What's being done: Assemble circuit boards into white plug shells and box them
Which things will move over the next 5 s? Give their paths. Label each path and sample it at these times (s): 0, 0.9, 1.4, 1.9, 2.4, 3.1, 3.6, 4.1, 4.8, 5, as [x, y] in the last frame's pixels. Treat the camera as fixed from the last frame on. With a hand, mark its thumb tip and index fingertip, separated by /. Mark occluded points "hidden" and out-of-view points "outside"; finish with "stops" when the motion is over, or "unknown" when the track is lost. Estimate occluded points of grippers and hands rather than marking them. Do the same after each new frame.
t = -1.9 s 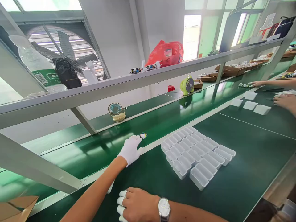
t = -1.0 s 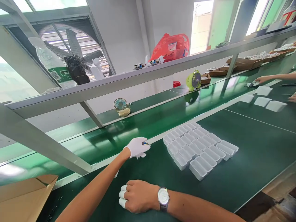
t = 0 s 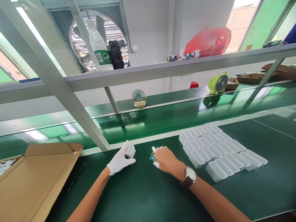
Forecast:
circuit board with white pronged cap: [153, 157] [146, 156] [137, 165] [138, 167] [137, 167] [137, 168] [136, 169] [132, 168] [132, 161] [133, 161]
white plug shell: [130, 151] [135, 165] [137, 169] [136, 171] [136, 172] [138, 173] [136, 172] [132, 171] [138, 167] [138, 168]
left hand: [133, 159]/[128, 141] [136, 173]/[135, 153] [138, 175]/[136, 156] [136, 175]/[137, 157] [137, 174]/[139, 162] [138, 177]/[140, 163] [136, 171]/[137, 162] [132, 169]/[132, 156] [134, 164]/[135, 156] [134, 165]/[135, 157]
right hand: [155, 164]/[156, 157] [152, 161]/[147, 147] [149, 170]/[138, 159] [149, 172]/[138, 160] [148, 172]/[137, 161] [145, 176]/[137, 162] [147, 167]/[141, 158] [141, 176]/[133, 166] [142, 172]/[133, 168] [142, 172]/[137, 159]

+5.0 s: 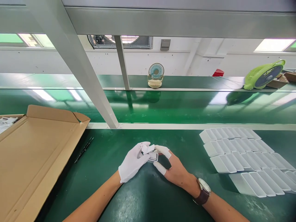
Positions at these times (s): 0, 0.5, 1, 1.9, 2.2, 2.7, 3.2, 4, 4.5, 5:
circuit board with white pronged cap: [149, 150] [149, 150] [150, 146] [147, 155] stops
left hand: [150, 155]/[149, 144] [149, 155]/[149, 144] [136, 145]/[138, 135] [143, 147]/[143, 145] [143, 147]/[144, 145] [143, 147]/[144, 146] [143, 148]/[145, 147] [144, 149]/[145, 149] [144, 149]/[146, 149] [145, 150]/[147, 151]
right hand: [157, 162]/[154, 149] [155, 166]/[148, 156] [156, 161]/[147, 156] [152, 165]/[150, 151] [153, 166]/[150, 155] [154, 165]/[155, 153] [154, 166]/[153, 152] [155, 164]/[155, 152] [153, 166]/[152, 155] [156, 163]/[157, 152]

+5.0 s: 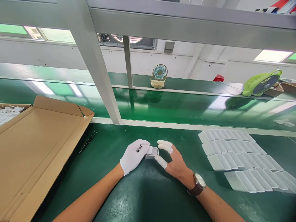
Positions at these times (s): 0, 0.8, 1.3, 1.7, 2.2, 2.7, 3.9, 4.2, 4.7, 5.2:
black tweezers: [88, 142] [88, 142] [88, 142] [88, 142] [88, 142] [88, 142] [157, 164] [156, 161] stops
left hand: [147, 145]/[149, 146] [148, 145]/[150, 146] [148, 145]/[150, 146] [148, 144]/[150, 146] [148, 144]/[150, 146] [147, 144]/[150, 147] [148, 168]/[152, 166] [151, 162]/[152, 163] stops

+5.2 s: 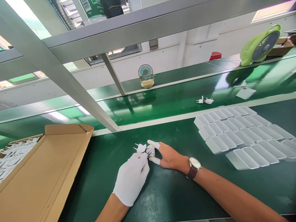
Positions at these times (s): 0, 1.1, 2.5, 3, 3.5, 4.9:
black tweezers: [147, 157] [91, 158] hidden hidden [43, 197] [43, 197]
circuit board with white pronged cap: [205, 101] [205, 101] [205, 101] [181, 103] hidden [180, 136]
white plug shell with pronged cap: [246, 92] [246, 92] [246, 92] [246, 92] [246, 92] [155, 105]
left hand: [143, 160]/[146, 162] [104, 155]/[108, 151] [159, 117]/[160, 111] [171, 106]/[172, 108] unknown
right hand: [152, 159]/[148, 141] [152, 160]/[146, 151] [150, 162]/[144, 151] [150, 160]/[147, 153] [161, 157]/[159, 158] [153, 160]/[150, 156]

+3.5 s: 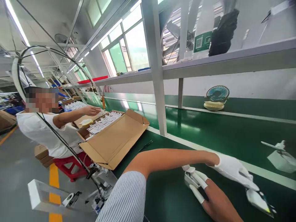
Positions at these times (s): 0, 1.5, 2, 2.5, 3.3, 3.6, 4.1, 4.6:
circuit board with white pronged cap: [189, 170] [182, 168] [183, 171] [183, 171] [183, 171] [184, 172] [183, 167] [191, 162]
white plug shell: [191, 180] [187, 179] [187, 183] [187, 183] [186, 183] [187, 183] [185, 176] [189, 173]
black tweezers: [145, 146] [145, 146] [145, 146] [145, 146] [148, 149] [166, 150] [169, 149] [172, 148]
white plug shell with pronged cap: [282, 159] [210, 133] [141, 135] [138, 135] [144, 136] stops
right hand: [202, 195]/[198, 193] [191, 188]/[189, 181] [197, 195]/[194, 194] [194, 193]/[190, 187] [193, 190]/[187, 182] [193, 191]/[187, 176] [191, 184]/[184, 172] [191, 176]/[190, 165]

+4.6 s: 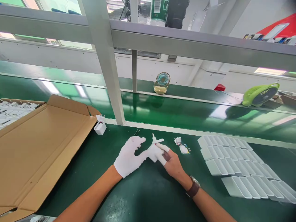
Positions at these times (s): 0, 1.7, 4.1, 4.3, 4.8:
circuit board with white pronged cap: [156, 141] [163, 143] [98, 128] [95, 128] [99, 126]
white plug shell: [155, 152] [153, 152] [101, 131] [99, 130] [104, 128]
left hand: [146, 151]/[145, 139] [148, 140]/[148, 144] [108, 130]/[102, 130] [106, 131]/[94, 125] [133, 142]/[135, 133]
right hand: [157, 154]/[155, 144] [167, 155]/[156, 148] unknown

